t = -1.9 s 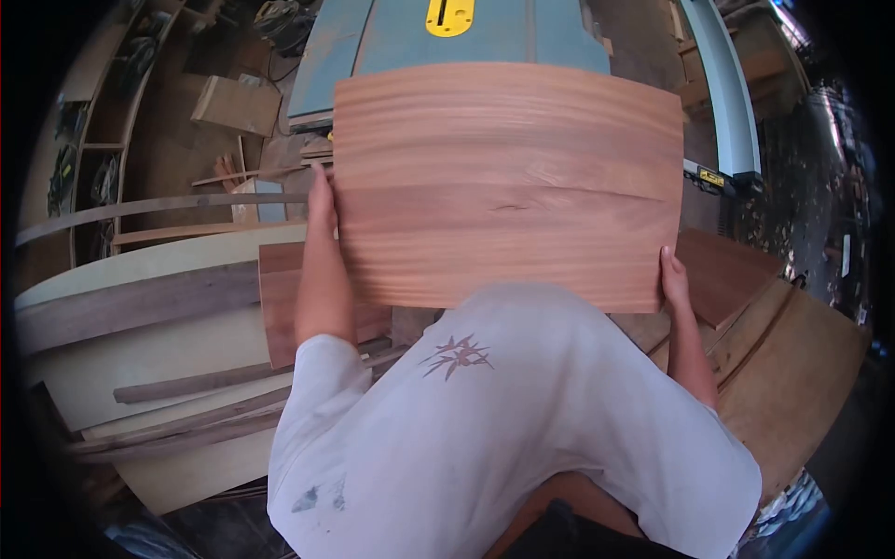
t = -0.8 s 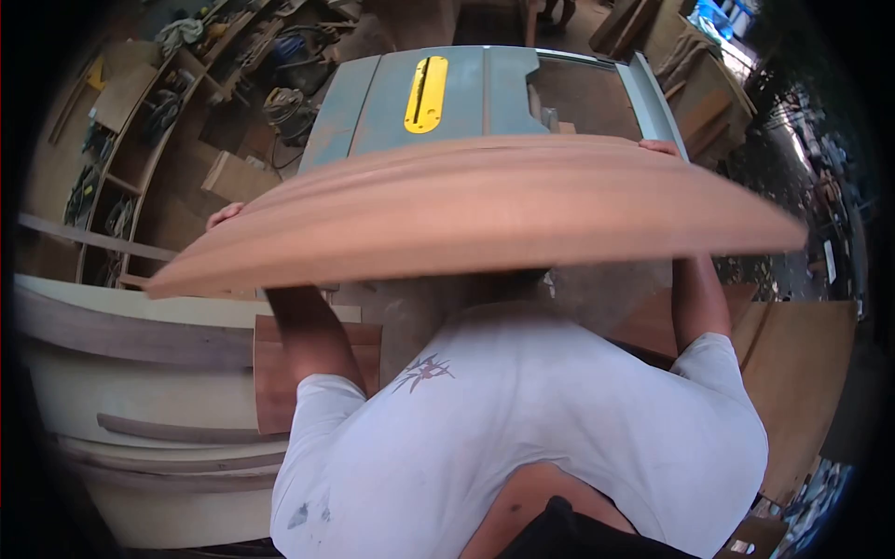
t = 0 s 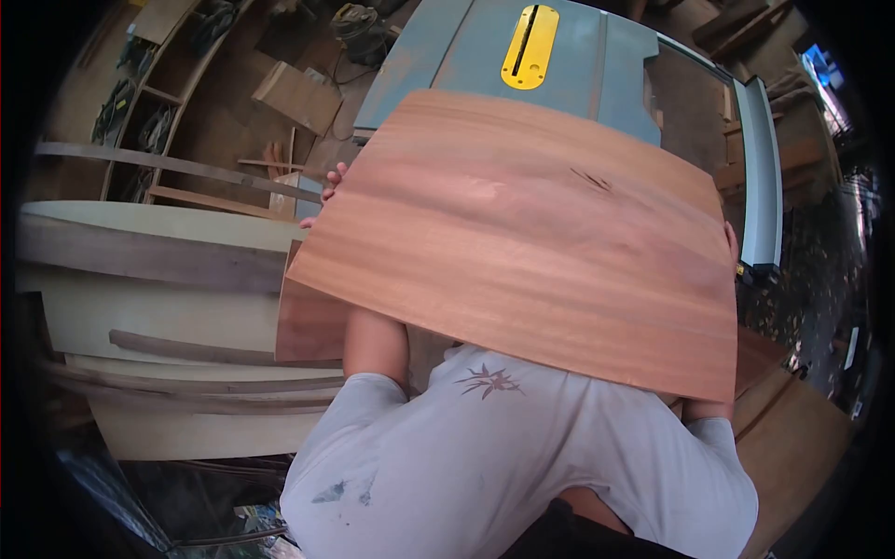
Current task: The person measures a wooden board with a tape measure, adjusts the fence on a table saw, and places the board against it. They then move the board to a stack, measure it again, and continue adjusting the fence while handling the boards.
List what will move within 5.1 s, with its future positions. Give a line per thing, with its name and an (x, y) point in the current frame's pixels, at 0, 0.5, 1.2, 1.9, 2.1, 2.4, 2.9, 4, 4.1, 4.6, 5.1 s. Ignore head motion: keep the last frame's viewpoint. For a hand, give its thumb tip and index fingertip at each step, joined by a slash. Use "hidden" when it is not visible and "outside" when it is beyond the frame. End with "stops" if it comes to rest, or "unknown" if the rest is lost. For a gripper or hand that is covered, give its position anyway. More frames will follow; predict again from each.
reddish-brown wooden panel with a dark knot: (524, 231) (579, 217) (580, 212) (590, 213) (590, 222) (596, 224) (594, 222) (599, 183) (593, 182) (582, 171) (593, 219)
left hand: (310, 222)/(334, 183) (363, 226)/(382, 207) (368, 254)/(376, 248) (415, 263)/(402, 261) (441, 268)/(431, 262) (451, 268)/(440, 262) (458, 274)/(444, 264) (428, 243)/(409, 250) (419, 243)/(407, 248) (401, 244)/(387, 244) (382, 255)/(362, 259)
right hand: (724, 243)/(725, 224) (728, 300)/(708, 287) (693, 301)/(677, 297) (678, 313)/(664, 302) (670, 319)/(656, 310) (672, 322)/(661, 312) (667, 321)/(654, 311) (748, 342)/(736, 324) (753, 347)/(742, 328) (756, 350)/(747, 327) (708, 305)/(697, 296)

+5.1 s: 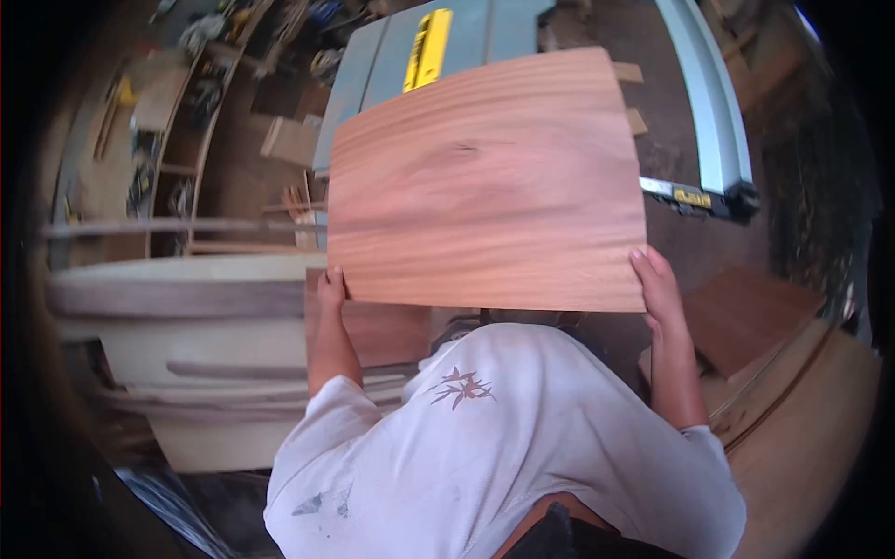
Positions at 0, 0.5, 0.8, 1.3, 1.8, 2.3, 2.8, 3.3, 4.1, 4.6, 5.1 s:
reddish-brown wooden panel with a dark knot: (487, 193) (418, 201) (402, 186) (364, 173) (378, 169) (395, 186) (424, 200) (425, 201) (426, 184) (381, 176) (194, 228)
left hand: (338, 267)/(330, 273) (329, 280)/(339, 278) (278, 291)/(292, 288) (241, 273)/(254, 260) (246, 270)/(258, 249) (290, 250)/(301, 257) (334, 260)/(341, 262) (342, 260)/(350, 269) (352, 274)/(363, 270) (315, 276)/(329, 264) (114, 284)/(111, 261)
right hand: (634, 251)/(623, 244) (621, 241)/(634, 253) (613, 241)/(639, 244) (548, 245)/(578, 245) (561, 239)/(591, 242) (556, 246)/(590, 247) (561, 254)/(599, 251) (543, 261)/(581, 253) (428, 98)/(438, 69) (391, 80)/(429, 73) (232, 40)/(279, 27)

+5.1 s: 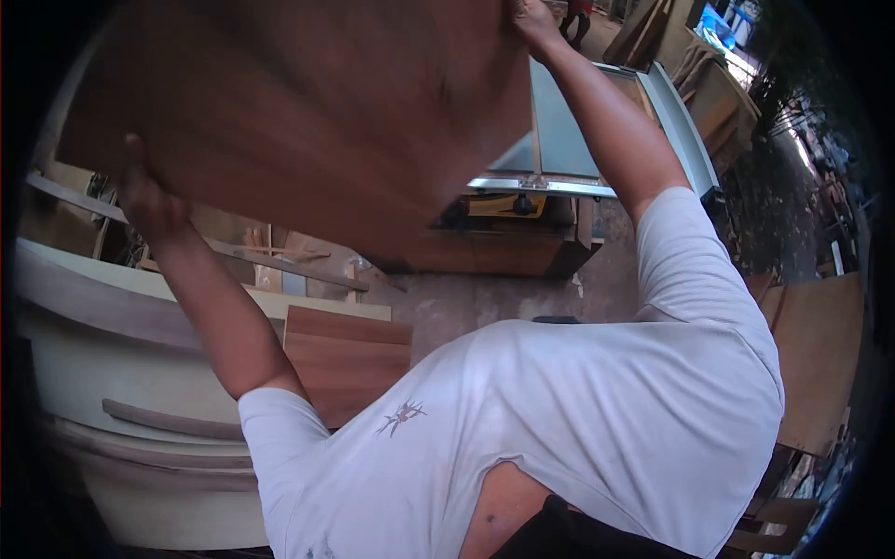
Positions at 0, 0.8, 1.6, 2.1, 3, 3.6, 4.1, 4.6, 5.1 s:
reddish-brown wooden panel with a dark knot: (329, 119) (396, 39) (552, 214) (585, 213) (589, 199) (572, 178) (565, 176) (584, 186) (587, 185)
left hand: (135, 141)/(136, 122) (430, 31)/outside (422, 213)/(404, 213) (427, 241)/(425, 254) (471, 222)/(469, 235) (476, 207)/(477, 216) (471, 197)/(463, 194) (472, 173)/(458, 160) (474, 180)/(457, 167)
right hand: outside/(495, 4) (509, 35)/(489, 36) (676, 276)/(652, 252) (696, 273)/(678, 249) (652, 304)/(647, 311) (569, 165)/(584, 139) (568, 159)/(583, 136) (569, 142)/(585, 126) (581, 124)/(587, 108)

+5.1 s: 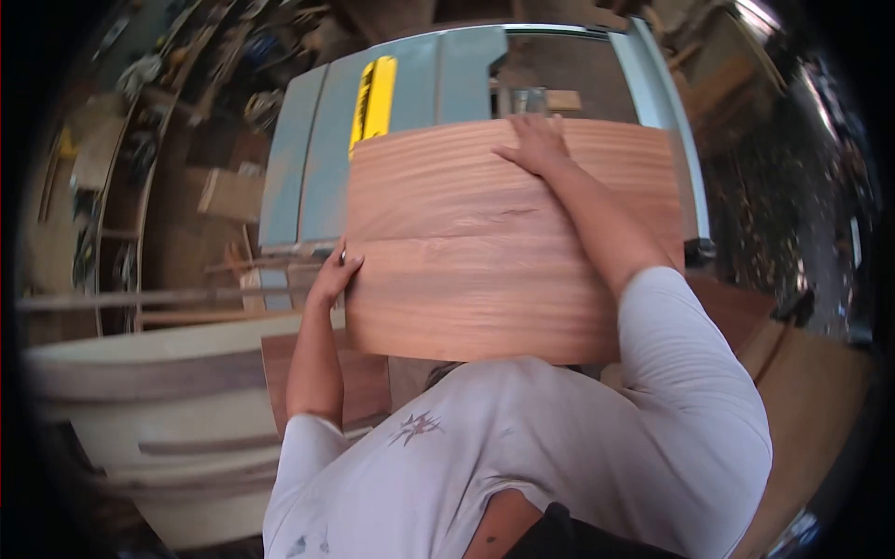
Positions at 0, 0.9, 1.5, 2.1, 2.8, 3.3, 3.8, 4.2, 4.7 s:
reddish-brown wooden panel with a dark knot: (506, 238) (476, 247) (541, 242) (545, 236) (489, 245) (506, 239) (517, 253) (504, 311) (509, 351)
left hand: (360, 256)/(348, 233) (362, 262)/(348, 235) (368, 266)/(351, 238) (366, 267)/(352, 238) (364, 266)/(347, 238) (364, 263)/(350, 244) (350, 241)/(355, 243) (330, 264)/(334, 265) (307, 280)/(335, 242)
right hand: (498, 148)/(513, 116) (460, 184)/(491, 133) unknown

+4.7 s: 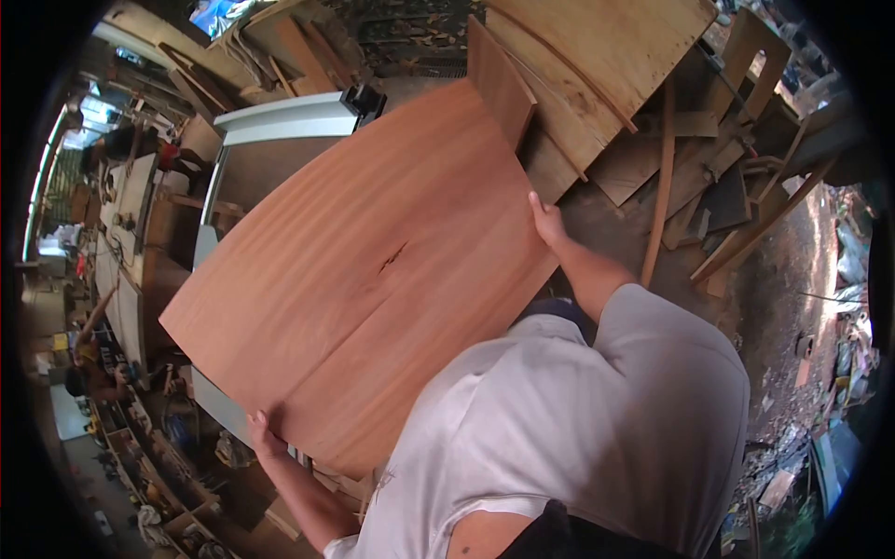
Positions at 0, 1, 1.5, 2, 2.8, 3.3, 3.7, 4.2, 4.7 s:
reddish-brown wooden panel with a dark knot: (378, 279) (511, 140) (516, 142) (527, 145) (518, 155) stops
left hand: (256, 413)/(256, 388) (500, 132)/(491, 117) (521, 140)/(500, 125) (547, 147)/(530, 135) (352, 206)/(334, 199) (347, 204)/(334, 206) stops
right hand: (530, 195)/(534, 213) (636, 272)/(641, 283) (635, 255)/(636, 267) (555, 158)/(558, 150) stops

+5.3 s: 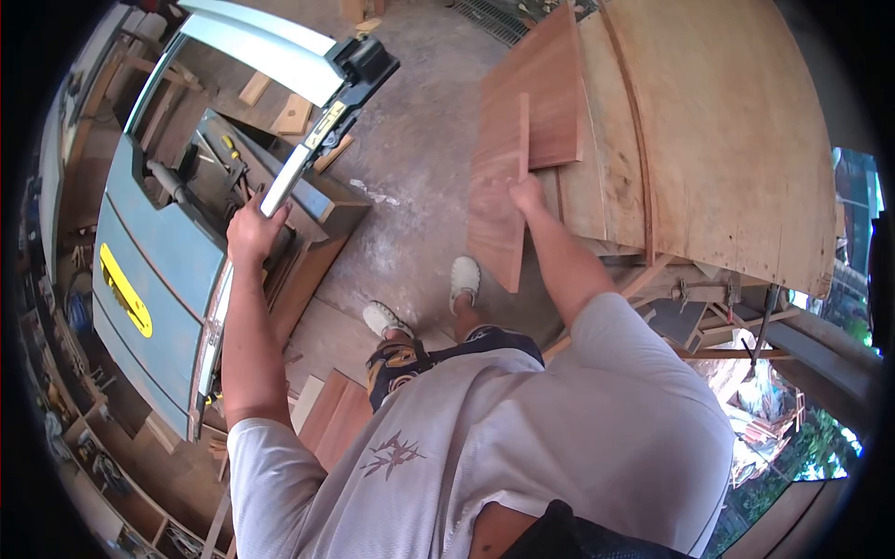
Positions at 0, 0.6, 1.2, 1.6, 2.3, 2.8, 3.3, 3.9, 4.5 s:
reddish-brown wooden panel with a dark knot: (501, 193) (506, 131) (513, 89) (518, 98) (521, 108) stops
right hand: (511, 182)/(519, 180) (536, 113)/(541, 114) (538, 74)/(544, 77) (541, 87)/(551, 89) (549, 95)/(551, 91) (545, 87)/(553, 82) stops

